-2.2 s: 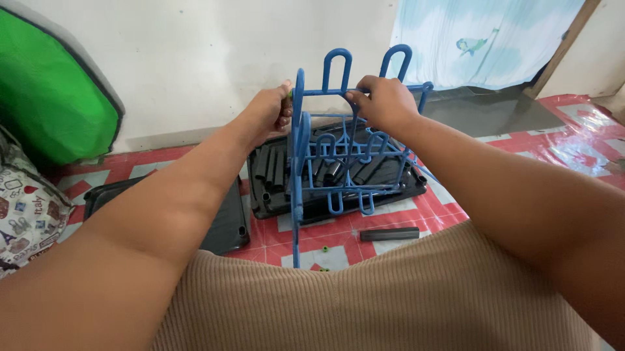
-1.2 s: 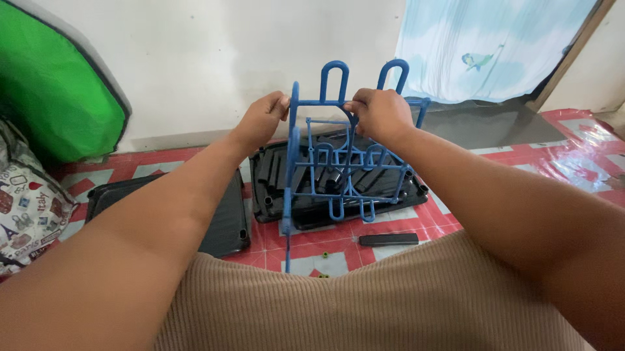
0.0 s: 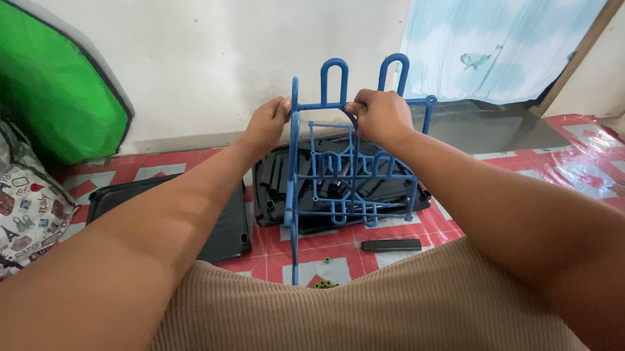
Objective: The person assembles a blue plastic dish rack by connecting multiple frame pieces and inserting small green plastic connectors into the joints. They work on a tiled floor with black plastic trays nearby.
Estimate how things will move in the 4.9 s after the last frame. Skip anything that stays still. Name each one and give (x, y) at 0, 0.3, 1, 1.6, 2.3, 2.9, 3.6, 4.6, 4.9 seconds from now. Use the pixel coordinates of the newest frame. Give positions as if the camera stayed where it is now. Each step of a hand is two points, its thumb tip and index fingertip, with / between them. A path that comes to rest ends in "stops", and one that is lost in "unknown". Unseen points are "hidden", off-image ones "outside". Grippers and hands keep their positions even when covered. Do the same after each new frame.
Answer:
blue plastic dish rack frame: (346, 172) (347, 169) (342, 170) (346, 169) (349, 175) (350, 167) (342, 159) (347, 156) (350, 157)
left hand: (290, 99)/(292, 117) (292, 115)/(292, 122) (286, 96)/(285, 122) (291, 97)/(298, 112) (288, 95)/(301, 110) (286, 119)/(298, 138) (284, 84)/(285, 121) (284, 90)/(291, 125) (284, 89)/(289, 124)
right hand: (346, 105)/(353, 113) (346, 103)/(354, 109) (343, 103)/(349, 110) (344, 103)/(351, 111) (347, 103)/(354, 113) (355, 98)/(358, 107) (362, 91)/(365, 91) (368, 129)/(369, 122) (363, 123)/(363, 128)

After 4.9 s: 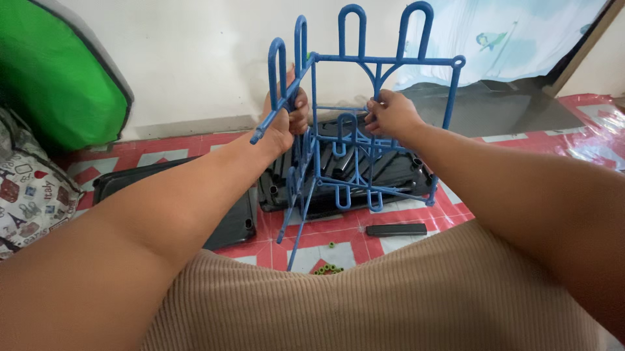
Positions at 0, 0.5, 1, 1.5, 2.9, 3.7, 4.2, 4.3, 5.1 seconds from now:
left hand: (285, 64)/(291, 104) (283, 59)/(287, 101) (279, 131)/(280, 146) (292, 156)/(295, 161) (310, 277)/(339, 267) (314, 250)/(322, 263) (274, 227)/(278, 231) (273, 223)/(276, 226) (286, 181)/(288, 178)
right hand: (370, 103)/(369, 108) (368, 98)/(369, 111) (367, 90)/(369, 102) (362, 89)/(364, 101) (378, 87)/(378, 99) (377, 97)/(377, 106) (378, 95)/(376, 106) (379, 94)/(377, 105) (384, 93)/(385, 105)

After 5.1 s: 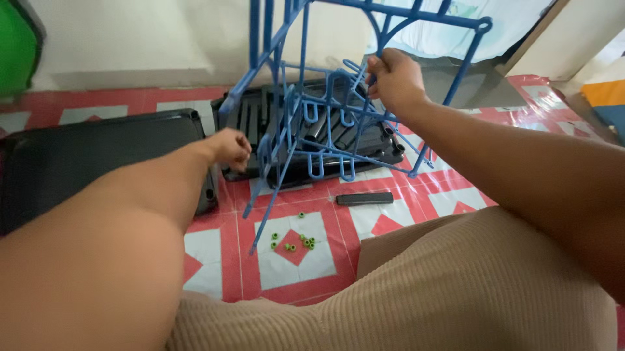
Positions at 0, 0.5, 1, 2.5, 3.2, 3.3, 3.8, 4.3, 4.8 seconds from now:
left hand: (247, 155)/(250, 151) (251, 181)/(252, 174) (256, 191)/(254, 189) (248, 186)/(249, 184) (276, 253)/(280, 250) (273, 248)/(275, 246) (263, 189)/(262, 185) (257, 165)/(257, 161) (274, 217)/(271, 196)
right hand: (371, 57)/(370, 71) (357, 60)/(359, 73) (359, 57)/(361, 70) (365, 53)/(364, 65) (374, 56)/(372, 63) stops

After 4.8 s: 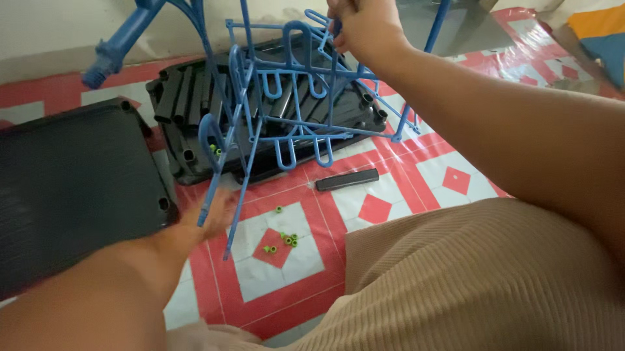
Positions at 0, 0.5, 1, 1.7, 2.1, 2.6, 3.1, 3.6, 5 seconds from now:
bunch of small green connectors: (287, 241) (287, 241) (284, 242) (239, 179) (216, 146) stops
left hand: (242, 208)/(236, 185) (292, 247)/(283, 205) (279, 247)/(284, 245) (221, 157)/(216, 150) (208, 153)/(203, 146) (266, 261)/(274, 247) (272, 236)/(272, 235) (270, 239)/(269, 236) (228, 198)/(226, 192)
right hand: (332, 1)/(333, 17) (334, 7)/(330, 15) (333, 8)/(330, 14) (337, 6)/(335, 15) (338, 9)/(335, 21) (336, 30)/(334, 24) (330, 2)/(330, 11) (335, 6)/(335, 22) (338, 16)/(339, 29)

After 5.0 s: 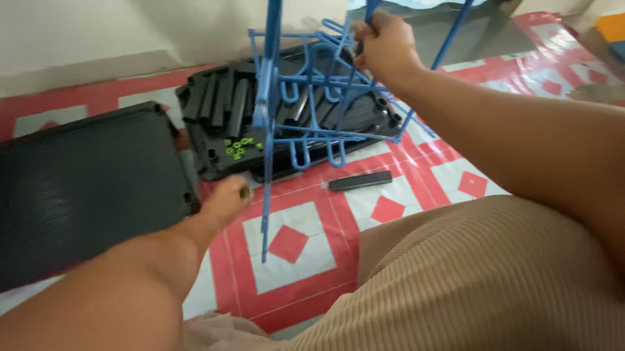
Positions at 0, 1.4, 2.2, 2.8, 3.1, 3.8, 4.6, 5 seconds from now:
blue plastic dish rack frame: (326, 80) (318, 89) (344, 74) (340, 70) (331, 81) (289, 89) (285, 80) (292, 82)
left hand: (248, 198)/(246, 193) (119, 204)/(136, 189) (177, 98)/(183, 105) (209, 40)/(243, 71) (237, 48)/(250, 73) (200, 70)/(215, 82) (207, 75)/(221, 97) (216, 77)/(230, 99)
right hand: (358, 26)/(358, 38) (337, 11)/(339, 24) outside outside outside/(362, 13) (302, 26)/(301, 2) (297, 55)/(295, 26) (313, 69)/(310, 65)

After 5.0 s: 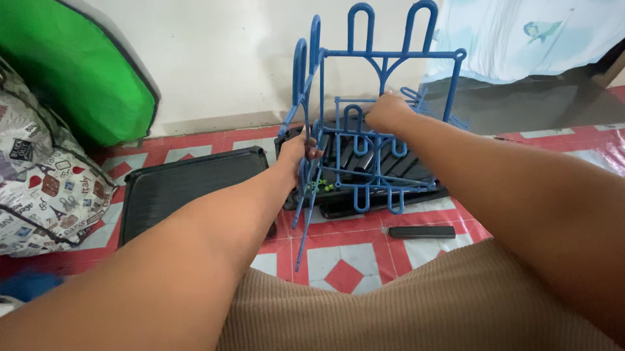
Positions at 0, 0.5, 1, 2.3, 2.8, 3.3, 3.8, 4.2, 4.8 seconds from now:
left hand: (308, 127)/(315, 143) (306, 127)/(315, 143) (305, 125)/(315, 142) (300, 130)/(309, 141) (300, 137)/(301, 142) (308, 140)/(309, 144) (313, 136)/(317, 138) (311, 132)/(314, 139) (311, 131)/(316, 133)
right hand: (382, 124)/(380, 121) (367, 123)/(373, 119) (376, 118)/(380, 127) (377, 104)/(374, 107) (380, 101)/(376, 105) (377, 102)/(374, 105) (376, 104)/(375, 109) stops

